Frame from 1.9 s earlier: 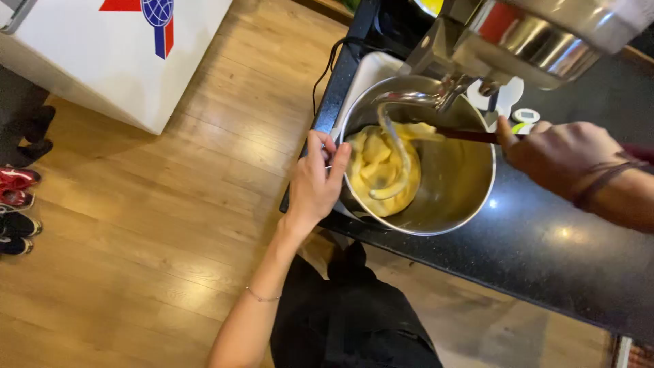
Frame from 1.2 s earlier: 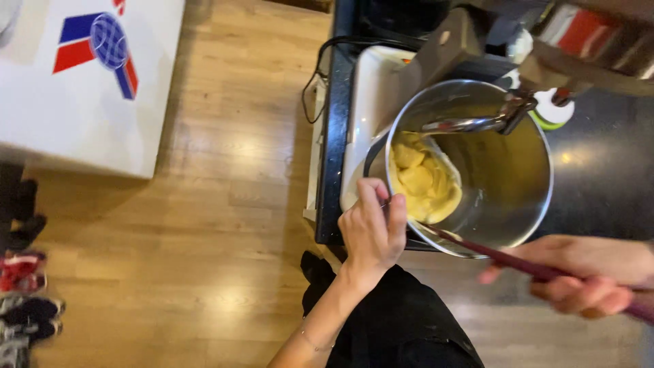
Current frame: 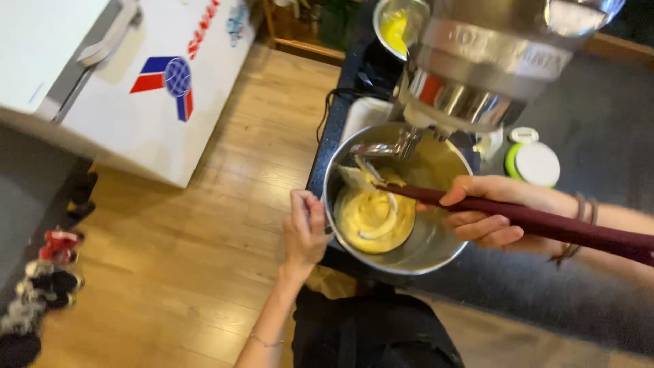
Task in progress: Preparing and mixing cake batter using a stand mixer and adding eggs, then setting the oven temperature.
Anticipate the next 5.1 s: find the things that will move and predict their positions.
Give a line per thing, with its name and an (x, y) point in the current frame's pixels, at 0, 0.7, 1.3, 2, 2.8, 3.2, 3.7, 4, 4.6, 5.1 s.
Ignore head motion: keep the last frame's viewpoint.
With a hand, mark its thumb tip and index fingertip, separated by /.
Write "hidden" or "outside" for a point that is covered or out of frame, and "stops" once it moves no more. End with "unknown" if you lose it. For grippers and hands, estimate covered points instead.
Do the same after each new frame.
spatula with maroon handle: (480, 208) (513, 223) (459, 185) (585, 285) (515, 218) (464, 273) (645, 225) (580, 68) (530, 67) (534, 71)
steel bowl of eggs: (399, 28) (399, 28) (399, 28) (399, 28) (399, 28) (399, 28) (399, 28) (399, 28) (399, 28) (461, 15)
left hand: (316, 200)/(313, 203) (302, 192)/(300, 197) (312, 195)/(308, 200) (300, 203)/(303, 206) (299, 192)/(299, 193) (299, 193)/(300, 196) (302, 188)/(299, 184) (464, 65)/(432, 41) outside/(470, 30) (475, 76)/(453, 45)
right hand: (453, 206)/(427, 220) (620, 228)/(576, 233) (495, 196)/(476, 175) outside (520, 228)/(539, 223) (491, 317)/(503, 293) outside (567, 76)/(602, 55) (521, 70)/(552, 49) (440, 53)/(428, 64)

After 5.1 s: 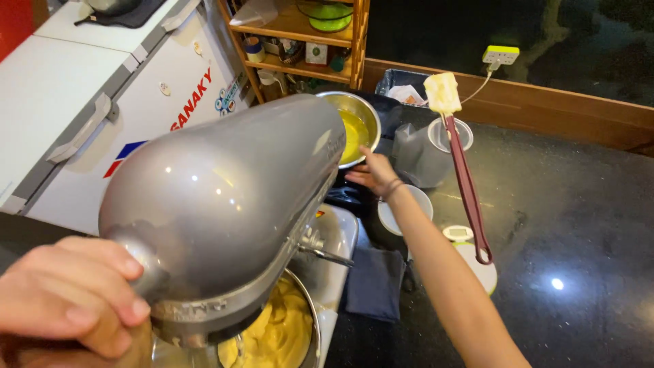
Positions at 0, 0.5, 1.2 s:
steel bowl of eggs: (345, 129) (348, 110) (414, 1)
left hand: (63, 342)/(42, 307) (120, 331)/(87, 340) outside/(89, 303)
right hand: (363, 146)/(358, 154) (364, 135)/(357, 128) (467, 28)/(452, 25)

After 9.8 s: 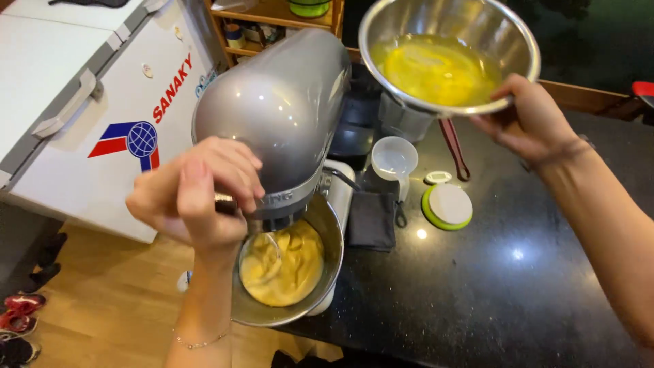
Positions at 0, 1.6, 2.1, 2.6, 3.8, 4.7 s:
steel bowl of eggs: (448, 56) (330, 94) stops
white paper tissue: hidden hidden outside outside outside (199, 307)
left hand: (198, 163)/(238, 196) (46, 113)/(76, 101) (93, 42)/(100, 38) outside (163, 98)/(175, 104) outside
right hand: (496, 90)/(483, 81) (365, 192)/(366, 184) (149, 150)/(158, 133) (194, 29)/(201, 26) (151, 64)/(175, 67) outside

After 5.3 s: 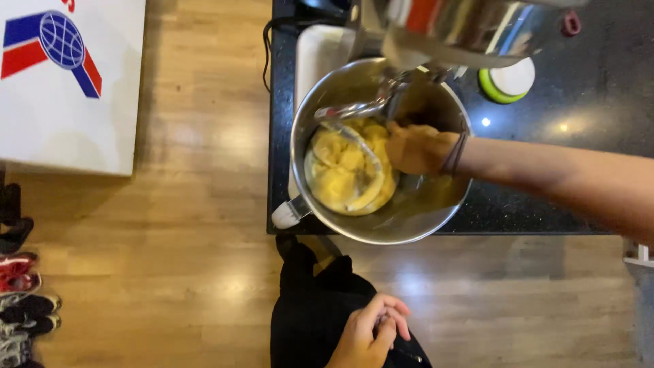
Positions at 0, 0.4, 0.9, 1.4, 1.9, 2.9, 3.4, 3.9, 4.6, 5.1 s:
white paper tissue: (427, 208) (392, 189) (374, 190) (367, 205) (380, 201) (441, 185) (568, 209) (228, 217) hidden hidden
left hand: (390, 321)/(403, 313) (371, 320)/(383, 308) (358, 326)/(367, 317) (355, 333)/(364, 329) (359, 344)/(359, 340) (357, 332)/(360, 327) (454, 246)/(449, 194) (256, 222)/(254, 189) (107, 140)/(131, 123) (212, 195)/(216, 175)
right hand: (398, 157)/(403, 151) (409, 193)/(413, 189) (402, 203)/(396, 194) (379, 213)/(382, 202) (374, 214)/(392, 197) (467, 181)/(466, 159) (516, 171)/(510, 139) (299, 197)/(306, 146) (392, 238)/(414, 210) (401, 191)/(397, 188)

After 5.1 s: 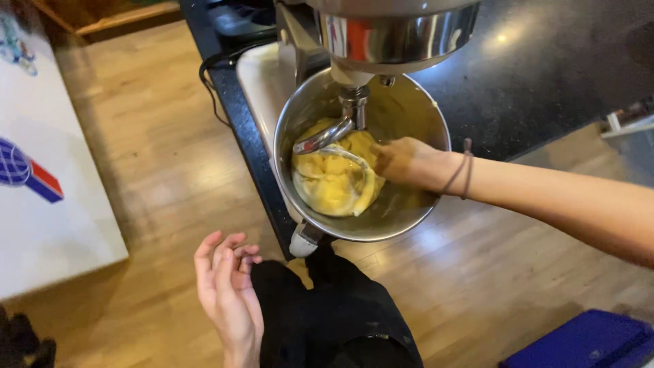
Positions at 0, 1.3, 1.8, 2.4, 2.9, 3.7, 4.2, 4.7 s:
white paper tissue: hidden (397, 211) (438, 162) hidden hidden (392, 170) (78, 112) outside
left hand: (226, 252)/(220, 232) (249, 286)/(248, 283) (242, 284)/(248, 281) (248, 290)/(252, 284) (256, 296)/(231, 301) (248, 247)/(253, 226) outside/(68, 110) outside
right hand: (389, 169)/(385, 168) (406, 205)/(398, 214) (456, 155)/(451, 156) (389, 161)/(389, 156) (378, 169)/(379, 157) (403, 163)/(377, 157) (91, 121)/(93, 105) outside

